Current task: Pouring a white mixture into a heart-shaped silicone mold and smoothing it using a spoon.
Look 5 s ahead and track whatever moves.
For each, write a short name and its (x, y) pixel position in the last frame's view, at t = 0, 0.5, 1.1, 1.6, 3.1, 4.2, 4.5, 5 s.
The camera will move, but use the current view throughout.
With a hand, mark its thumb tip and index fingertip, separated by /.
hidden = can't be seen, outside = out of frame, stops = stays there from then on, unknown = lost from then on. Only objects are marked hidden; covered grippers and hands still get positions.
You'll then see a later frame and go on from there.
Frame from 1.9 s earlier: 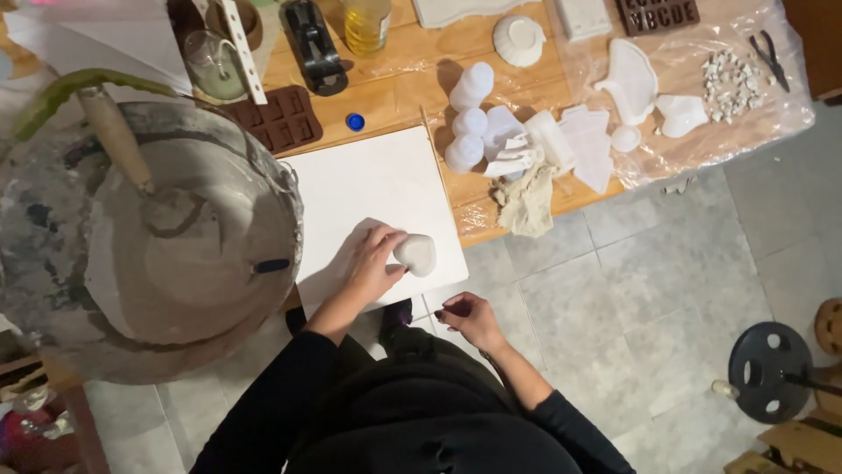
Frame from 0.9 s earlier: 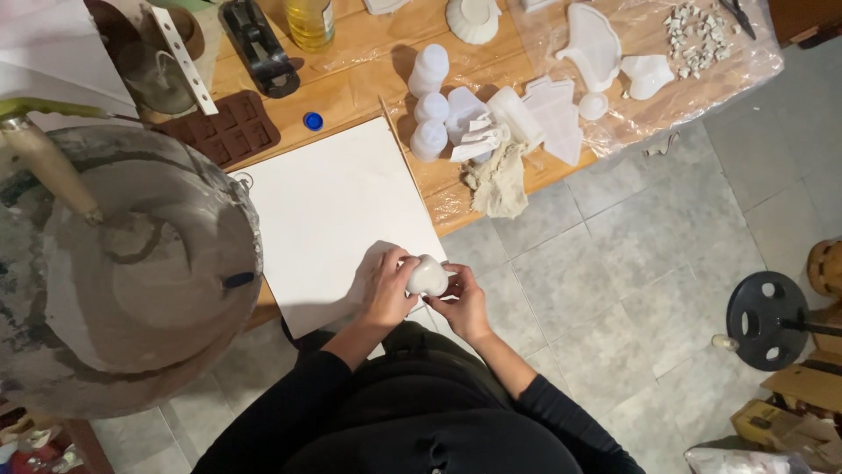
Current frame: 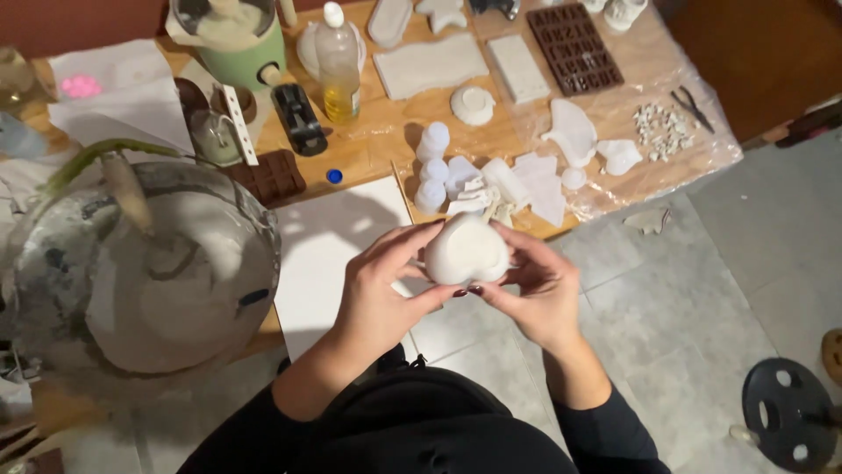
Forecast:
heart-shaped silicone mold filled with white mixture: (466, 250) (510, 220) (546, 151) (535, 26) (417, 110) (410, 107) stops
left hand: (458, 289)/(444, 221) (503, 286)/(463, 191) (540, 208)/(510, 108) (526, 49)/outside (415, 117)/(404, 94) (435, 203)/(433, 185) (436, 217)/(437, 202) (440, 226)/(442, 209)
right hand: (476, 287)/(493, 228) (527, 280)/(557, 187) (568, 200)/(602, 110) (547, 53)/outside (430, 113)/(432, 93) (490, 241)/(492, 235) (487, 241)/(487, 232) (540, 231)/(547, 223)

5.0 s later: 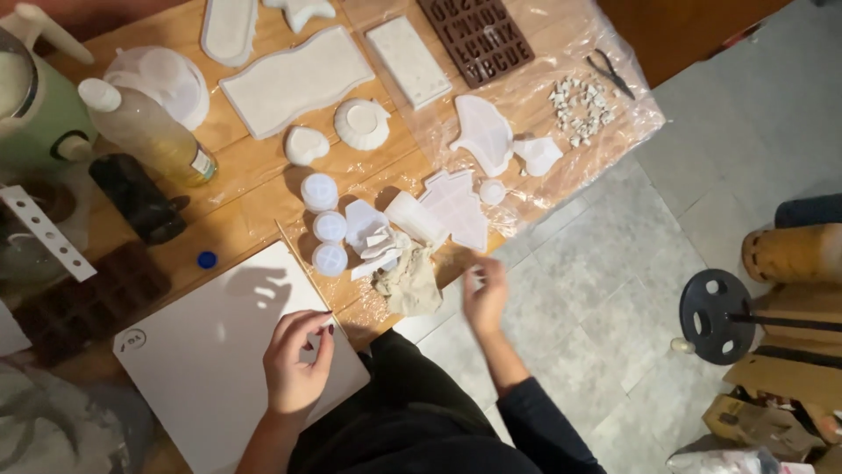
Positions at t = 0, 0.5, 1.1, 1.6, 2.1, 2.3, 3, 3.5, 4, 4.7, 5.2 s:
tree-shaped silicone mold: (455, 207) (459, 190) (375, 266) (271, 328) (226, 340) (184, 362) hidden hidden hidden hidden hidden
spoon with blue handle: outside outside outside outside outside outside outside outside outside outside (61, 432)
left hand: (329, 329)/(326, 312) (327, 364)/(323, 352) (323, 370)/(332, 335) (247, 461)/(244, 439) outside outside outside outside outside outside outside
right hand: (465, 269)/(472, 260) (500, 210)/(504, 214) (466, 305)/(471, 305) (354, 345)/(353, 343) (275, 383)/(275, 379) (272, 393)/(269, 387) outside outside outside outside (102, 420)/(109, 394)

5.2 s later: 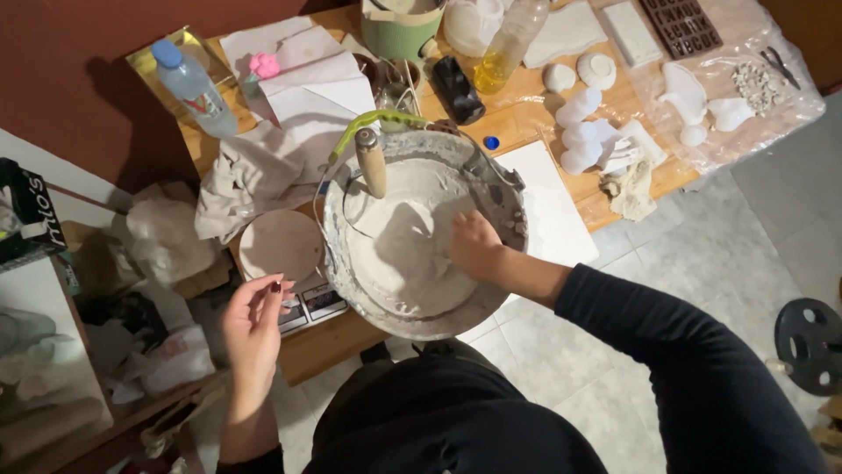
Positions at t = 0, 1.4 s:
spoon with blue handle: (447, 258) (442, 242)
left hand: (276, 289)/(278, 277) (369, 306)/(382, 312)

